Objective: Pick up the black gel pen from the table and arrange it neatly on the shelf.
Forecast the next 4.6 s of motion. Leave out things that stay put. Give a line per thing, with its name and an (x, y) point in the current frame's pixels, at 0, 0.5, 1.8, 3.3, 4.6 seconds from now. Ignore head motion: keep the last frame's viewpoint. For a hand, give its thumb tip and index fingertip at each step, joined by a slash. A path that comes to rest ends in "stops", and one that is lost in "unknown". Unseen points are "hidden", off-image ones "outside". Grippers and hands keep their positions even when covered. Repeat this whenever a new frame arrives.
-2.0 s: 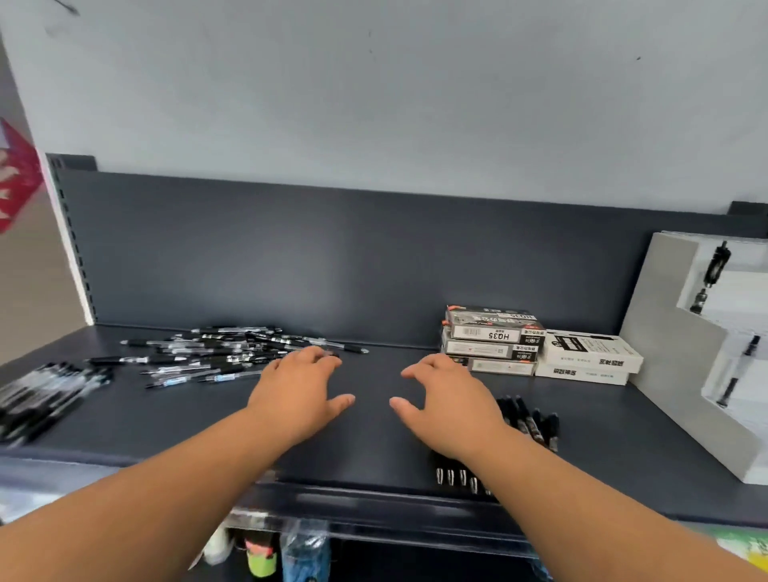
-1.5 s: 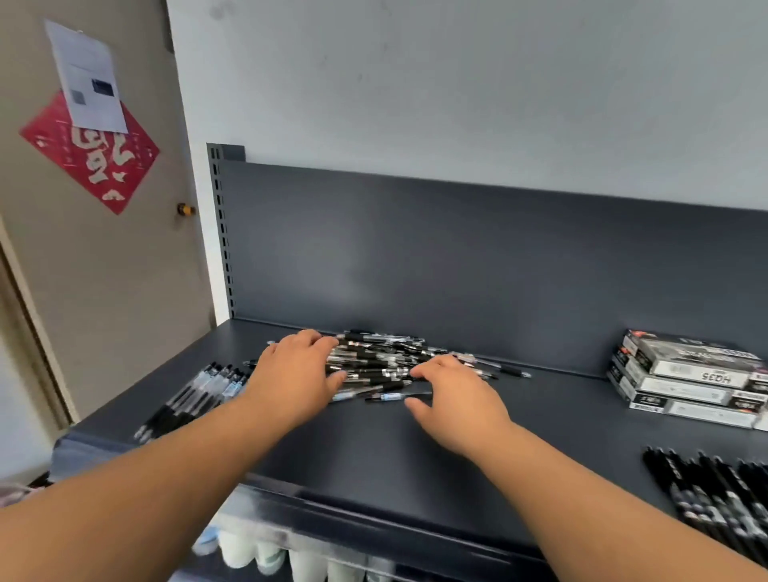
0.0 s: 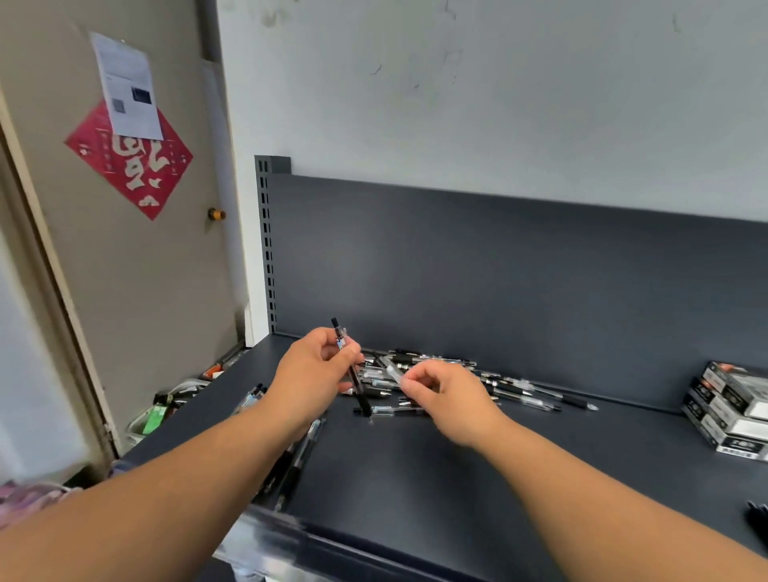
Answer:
bunch of clear gel pens with black grips: (350, 367) (345, 363) (289, 436) (308, 456) hidden
left hand: (354, 341)/(356, 342) (341, 324)/(347, 329) (298, 392)/(263, 408) (331, 374)/(332, 352) (381, 354)/(368, 344)
right hand: (400, 380)/(402, 387) (384, 392)/(380, 392) (293, 416)/(304, 423) (399, 380)/(400, 365) (417, 380)/(426, 384)

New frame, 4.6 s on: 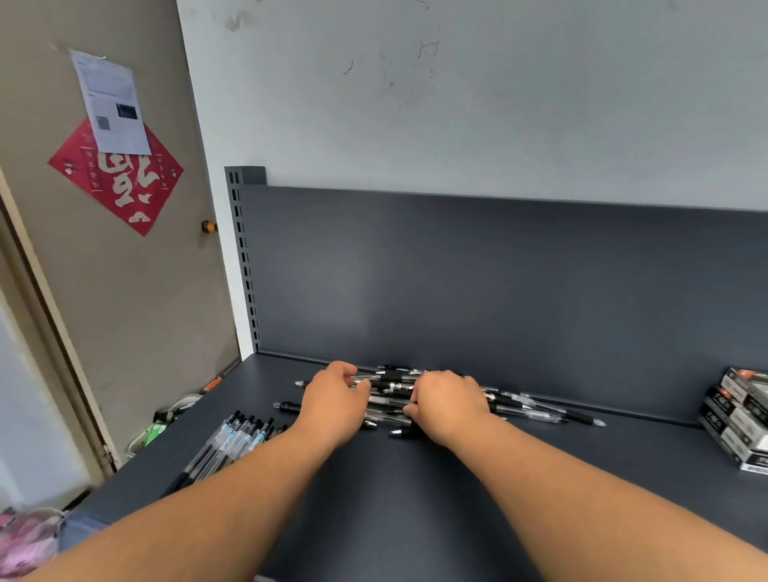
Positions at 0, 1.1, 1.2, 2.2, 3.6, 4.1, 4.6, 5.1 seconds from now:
bunch of clear gel pens with black grips: hidden (361, 372) (361, 377) (343, 380) (319, 439) (327, 496) (336, 493) (312, 505)
left hand: (364, 375)/(352, 363) (368, 358)/(356, 350) (366, 360)/(354, 350) (346, 366)/(342, 350) (309, 400)/(303, 379) (327, 476)/(318, 414) (337, 467)/(342, 423) (329, 460)/(331, 445)
right hand: (406, 400)/(417, 403) (409, 368)/(406, 369) (409, 381)/(406, 364) (418, 386)/(411, 369) (320, 424)/(347, 446) (328, 490)/(354, 492) (345, 490)/(359, 447) (321, 508)/(330, 474)

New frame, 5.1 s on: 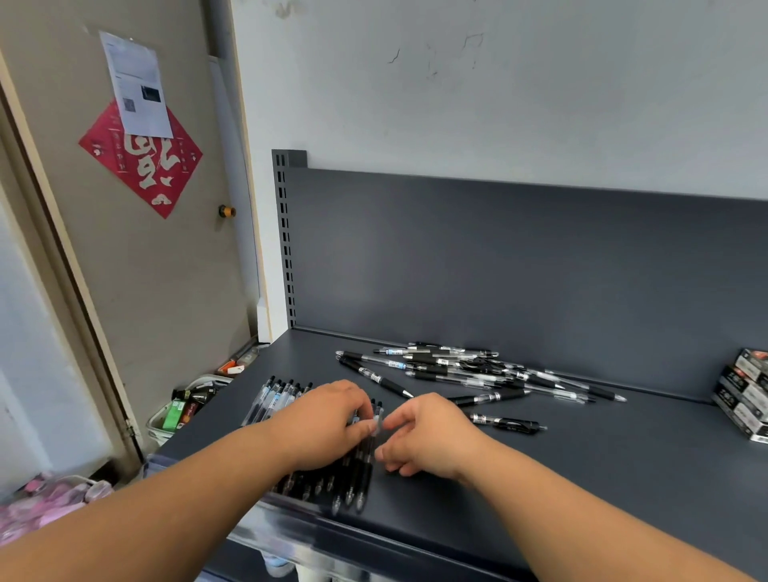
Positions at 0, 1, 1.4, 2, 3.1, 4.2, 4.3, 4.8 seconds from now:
black gel pen: (376, 377) (380, 362) (416, 345) (440, 332) (423, 325) (624, 340) (709, 364) outside
black gel pen: (500, 422) (500, 422) (500, 422) (500, 422) (502, 359) (686, 393) outside outside
left hand: (378, 419)/(378, 408) (396, 394)/(380, 365) (417, 334)/(417, 343) (453, 333)/(455, 322) (432, 321)/(435, 313) (635, 337)/(633, 317) (726, 353)/(724, 332) outside
right hand: (374, 459)/(379, 432) (408, 375)/(406, 366) (452, 366)/(449, 362) (487, 343)/(485, 341) (468, 358)/(457, 346) (660, 342)/(646, 345) (742, 355)/(730, 371) outside

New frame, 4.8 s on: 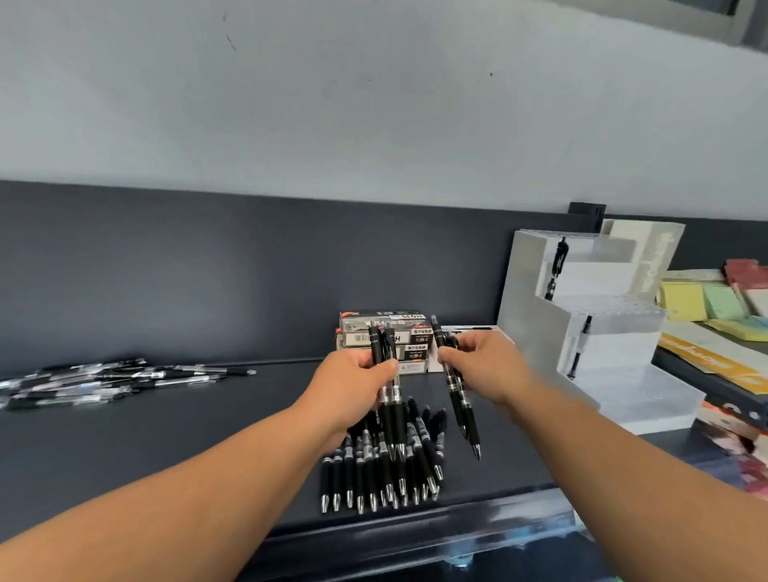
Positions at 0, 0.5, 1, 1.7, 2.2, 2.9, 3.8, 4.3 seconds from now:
black gel pen: (388, 390) (409, 441) (416, 452) (404, 455) (404, 455) hidden hidden hidden
black gel pen: (456, 386) (455, 441) (443, 445) (442, 456) (442, 456) hidden hidden hidden
left hand: (397, 360)/(400, 374) (409, 411)/(384, 386) (438, 437)/(411, 390) (419, 434)/(396, 397) (336, 409)/(312, 372) (59, 400)/(50, 361) (63, 405)/(81, 379) (58, 392)/(70, 382)
right hand: (441, 352)/(443, 367) (442, 409)/(448, 418) (435, 426)/(429, 401) (416, 425)/(406, 399) (364, 403)/(361, 368) (120, 405)/(142, 361) (81, 407)/(118, 371) (91, 389)/(97, 365)

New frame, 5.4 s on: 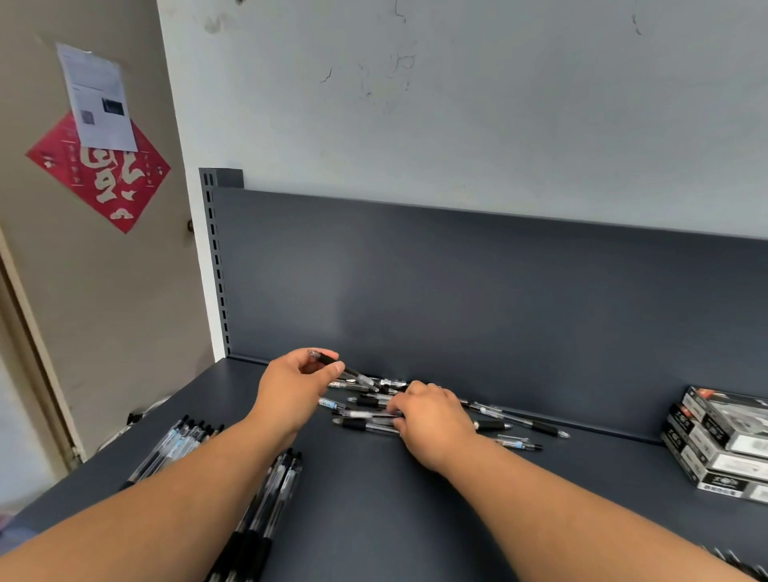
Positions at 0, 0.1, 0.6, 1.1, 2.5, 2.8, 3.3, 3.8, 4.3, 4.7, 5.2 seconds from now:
bunch of clear gel pens with black grips: (343, 368) (341, 368) (372, 355) (407, 372) (385, 380) (343, 372) (332, 378) (350, 406) (307, 500) (283, 513) (288, 517)
left hand: (342, 363)/(340, 358) (338, 365)/(337, 357) (356, 345)/(359, 340) (383, 408)/(390, 404) (395, 381)/(403, 381) (355, 365)/(360, 367) (341, 367)/(349, 365) (357, 397)/(354, 413) (307, 485)/(293, 454) (272, 480)/(278, 446) (298, 514)/(276, 445)
right hand: (393, 411)/(386, 401) (395, 409)/(388, 402) (394, 370)/(393, 374) (420, 361)/(416, 361) (408, 360)/(405, 353) (396, 418)/(392, 401) (391, 379)/(385, 376) (363, 363)/(362, 386) (314, 497)/(325, 494) (291, 558)/(311, 467) (283, 547)/(302, 436)

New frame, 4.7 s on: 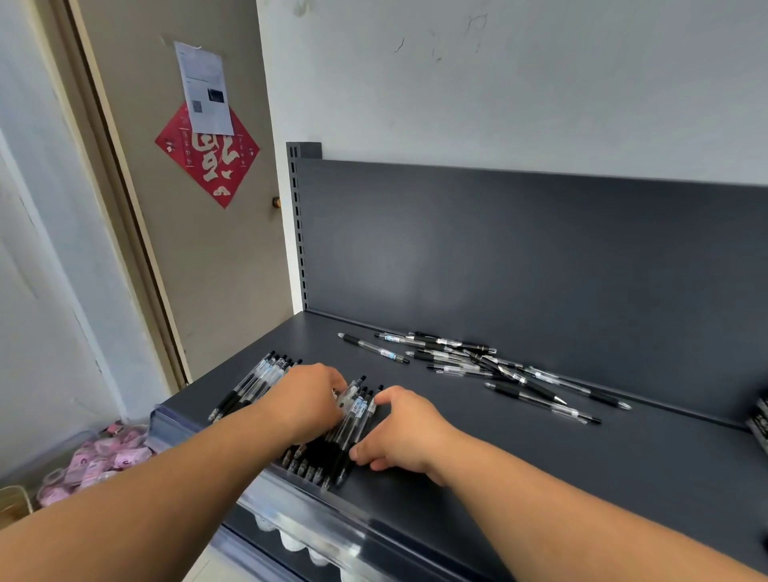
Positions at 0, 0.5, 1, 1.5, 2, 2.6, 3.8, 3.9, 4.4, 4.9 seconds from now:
bunch of clear gel pens with black grips: (373, 348) (373, 348) (373, 348) (370, 347) (389, 368) (427, 316) (434, 336) (437, 341) (450, 328) (426, 335)
left hand: (339, 403)/(345, 380) (358, 431)/(343, 380) (369, 375)/(360, 345) (379, 355)/(401, 349) (418, 370)/(430, 370) (434, 301)/(436, 289) (435, 315)/(441, 305) (437, 319)/(443, 310) (462, 311)/(470, 303) (433, 313)/(439, 310)
right hand: (352, 463)/(371, 401) (346, 453)/(364, 374) (389, 417)/(394, 363) (516, 386)/(498, 364) (500, 398)/(499, 383) (504, 332)/(512, 328) (543, 377)/(530, 363) (537, 374)/(529, 366) (467, 305)/(463, 296) (459, 365)/(448, 349)

